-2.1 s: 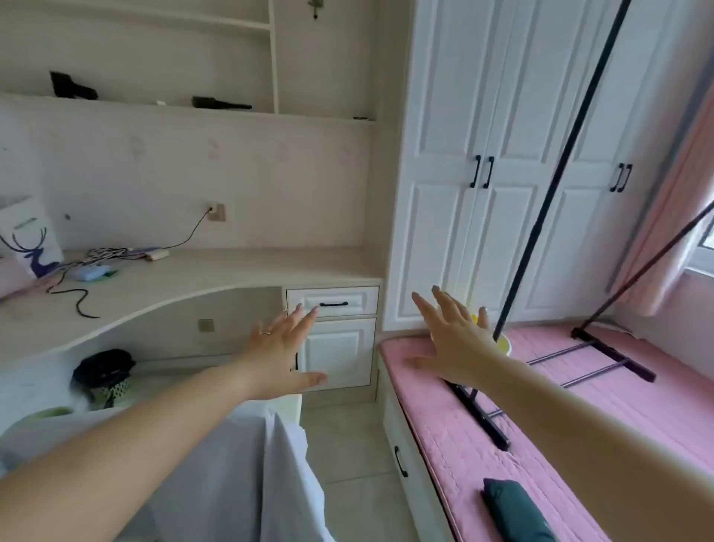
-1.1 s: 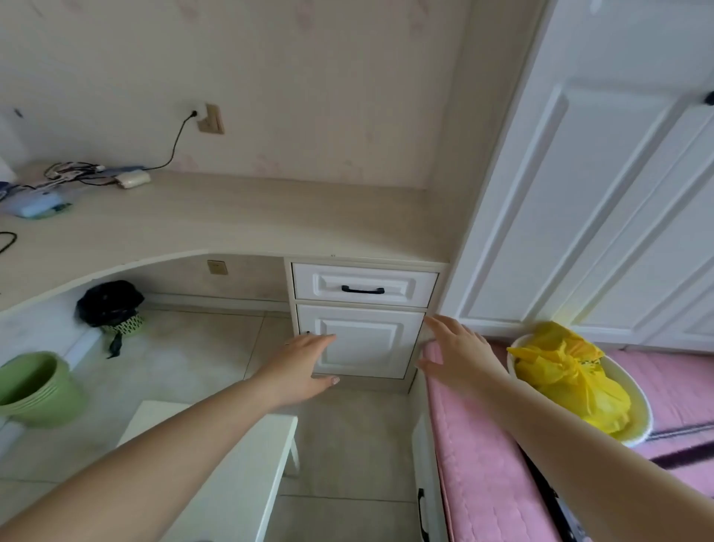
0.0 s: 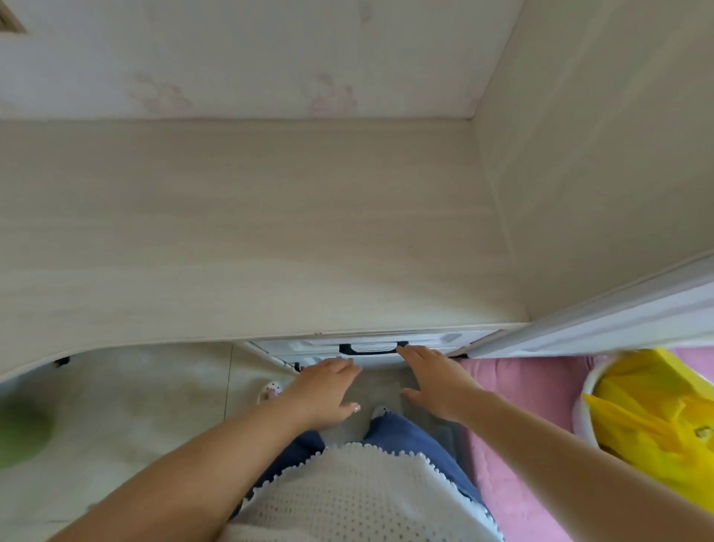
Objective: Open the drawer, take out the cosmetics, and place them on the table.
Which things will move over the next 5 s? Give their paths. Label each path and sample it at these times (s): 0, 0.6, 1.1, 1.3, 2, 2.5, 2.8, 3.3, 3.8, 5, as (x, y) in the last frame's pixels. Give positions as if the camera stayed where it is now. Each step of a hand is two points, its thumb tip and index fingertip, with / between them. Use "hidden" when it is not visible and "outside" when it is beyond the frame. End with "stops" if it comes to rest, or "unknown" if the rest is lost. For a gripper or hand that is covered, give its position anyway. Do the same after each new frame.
white drawer with black handle: (371, 343) (371, 343) (364, 338) (361, 350) (354, 420) (346, 442) (320, 471) stops
pink lip gloss tube: hidden hidden hidden hidden (312, 449) (312, 449) (312, 449) (312, 449) (339, 425) (225, 397)
round white compact: hidden hidden hidden hidden (370, 466) (370, 466) (370, 466) (370, 466) (392, 433) (257, 410)
left hand: (360, 401)/(359, 358) (346, 386)/(361, 348) (353, 389)/(359, 357) (352, 405)/(363, 373) (343, 514)/(362, 479) outside/(372, 506) outside (344, 422)/(358, 401) (339, 404)/(340, 397) (237, 395)/(242, 376)
right hand: (398, 389)/(397, 341) (358, 371)/(371, 338) (361, 380)/(373, 353) (360, 398)/(374, 371) (378, 504)/(380, 476) (374, 526)/(379, 497) (403, 531)/(395, 511) (401, 417)/(419, 385) (393, 426)/(416, 406) (272, 393)/(307, 366)

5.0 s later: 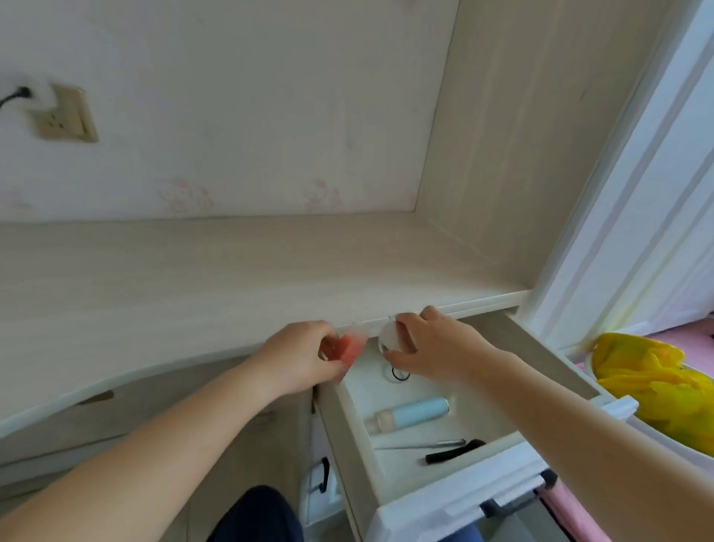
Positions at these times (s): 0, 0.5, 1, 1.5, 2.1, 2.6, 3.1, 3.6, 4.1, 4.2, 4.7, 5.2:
pink lip gloss tube: (347, 351) (115, 289) (12, 250) (17, 247) stops
round white compact: (392, 339) (194, 276) (90, 254) stops
light blue cosmetic bottle: (409, 415) (409, 415) (409, 415) (409, 415) (409, 415) (409, 415) (409, 415) (411, 411) (415, 392) (415, 391) (435, 372) (372, 274)
thin pale pink makeup brush: (421, 446) (421, 446) (421, 446) (421, 446) (421, 446) (421, 446) (421, 446) (421, 446) (443, 420) (447, 415) (468, 390) (425, 294)
left hand: (350, 361)/(343, 353) (118, 305)/(113, 291) (23, 264)/(12, 259) (27, 260)/(13, 251) (24, 239)/outside (228, 238)/(220, 222) (430, 364)/(430, 348) (414, 422)/(409, 401) (381, 409)/(389, 407) (383, 410)/(390, 405) (428, 397)/(416, 386) (376, 302)/(368, 281)
right hand: (383, 354)/(399, 333) (187, 290)/(213, 272) (76, 268)/(104, 220) (71, 256)/(97, 246) (83, 237)/(98, 199) (268, 234)/(278, 201) (443, 356)/(432, 339) (427, 420)/(415, 418) (423, 430)/(427, 426) (425, 426)/(432, 423) (477, 393)/(466, 388) (410, 303)/(400, 296)

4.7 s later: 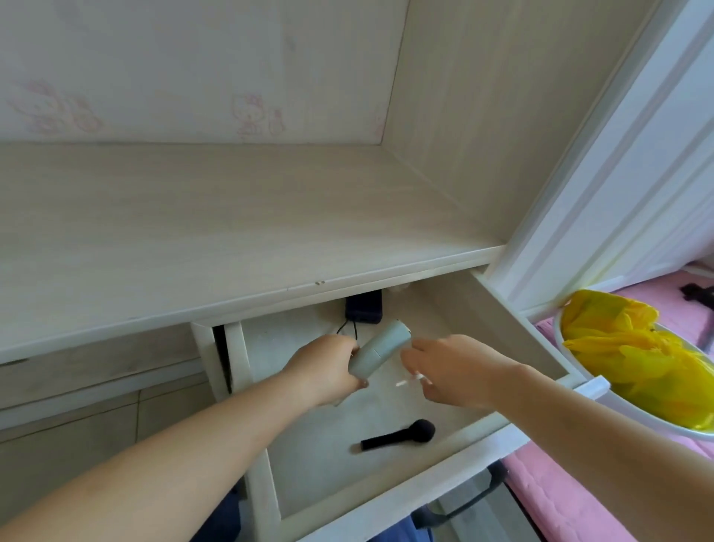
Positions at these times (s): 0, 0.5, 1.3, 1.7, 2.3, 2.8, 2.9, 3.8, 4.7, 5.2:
light blue cosmetic bottle: (377, 351) (264, 232) outside outside outside stops
thin pale pink makeup brush: (411, 379) (345, 268) (60, 199) (63, 191) (59, 191) (56, 179) stops
black powder brush: (396, 436) (396, 436) (396, 436) (396, 436) (396, 436) (396, 436) (396, 436) (396, 436) (400, 436) (394, 414)
left hand: (367, 380)/(355, 365) (279, 271)/(267, 241) (6, 171)/outside (19, 164)/outside (17, 165)/outside (17, 166)/outside (7, 168)/outside (354, 280)/(353, 246) (391, 433)/(393, 410) (371, 425)/(372, 414)
right hand: (425, 375)/(414, 368) (331, 271)/(318, 261) (66, 203)/(53, 182) (80, 185)/(59, 172) (72, 184)/(59, 171) (91, 187)/(63, 157) (103, 187)/(72, 152) (405, 265)/(374, 245) (424, 439)/(415, 441) (418, 455)/(402, 458)

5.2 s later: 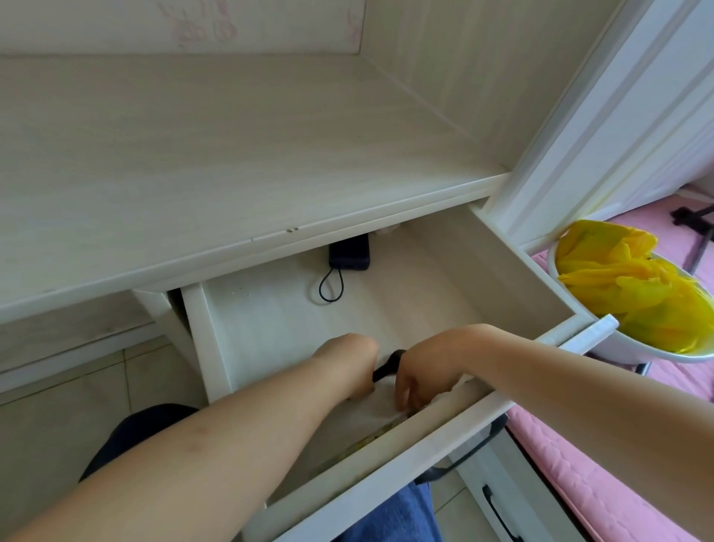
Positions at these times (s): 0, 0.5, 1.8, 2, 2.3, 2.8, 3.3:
black powder brush: (387, 367) (389, 355) outside outside outside outside outside
slim yellow cosmetic pencil: (374, 436) (379, 430) (101, 65) (72, 78) (66, 73) (69, 86) (80, 95)
left hand: (363, 378)/(365, 366) (359, 373)/(359, 371) (20, 106)/(3, 93) (6, 95)/outside (19, 84)/(11, 80) (42, 96)/(38, 97) (20, 110)/(23, 110)
right hand: (414, 405)/(398, 408) (413, 398)/(409, 391) (125, 115)/(131, 122) (100, 122)/(102, 128) (95, 106)/(98, 120) (98, 112)/(106, 116) (93, 116)/(112, 111)

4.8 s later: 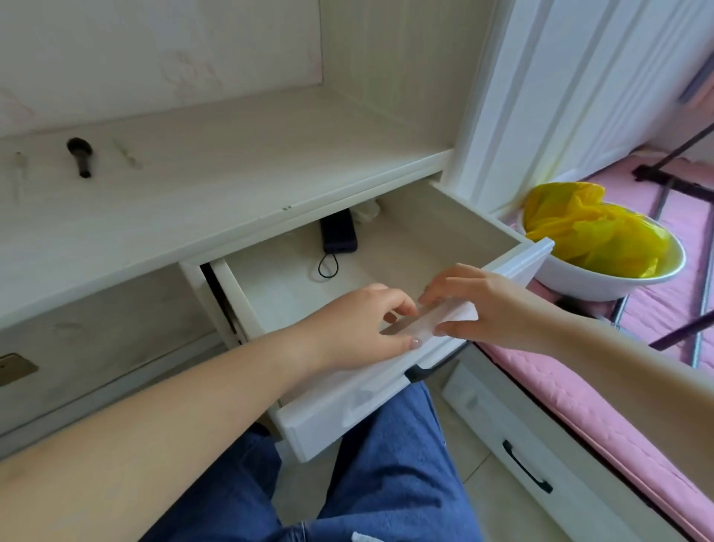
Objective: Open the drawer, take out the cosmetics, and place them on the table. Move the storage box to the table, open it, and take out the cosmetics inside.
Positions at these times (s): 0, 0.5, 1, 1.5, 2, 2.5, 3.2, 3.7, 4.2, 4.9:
white drawer with black handle: (374, 313) (373, 312) (364, 294) (354, 276) (348, 260) (337, 256) stops
left hand: (420, 340)/(421, 316) (421, 349)/(429, 311) (387, 313)/(394, 288) (352, 274)/(336, 211) (329, 247)/(306, 159) (312, 236)/(295, 167) (304, 231)/(295, 170) (302, 196)/(302, 146) outside outside
right hand: (433, 333)/(416, 305) (436, 331)/(419, 309) (405, 299)/(388, 279) (368, 264)/(353, 222) (344, 242)/(324, 163) (337, 230)/(324, 169) (338, 227)/(329, 174) (326, 170)/(312, 152) (225, 33)/outside outside

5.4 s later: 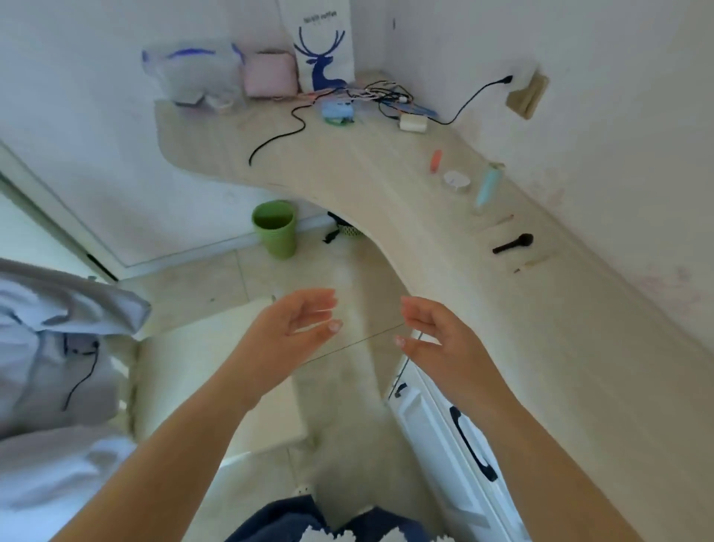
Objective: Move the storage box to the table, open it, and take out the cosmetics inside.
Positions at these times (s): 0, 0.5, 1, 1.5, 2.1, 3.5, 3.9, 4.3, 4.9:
left hand: (342, 323)/(341, 294) outside outside outside outside (3, 56)/(13, 48) (94, 48)/(100, 43) (136, 52)/(141, 52) (154, 58)/(157, 68)
right hand: (394, 338)/(397, 297) outside outside outside outside (40, 73)/(45, 58) (120, 56)/(128, 46) (169, 44)/(175, 34) (233, 58)/(245, 52)

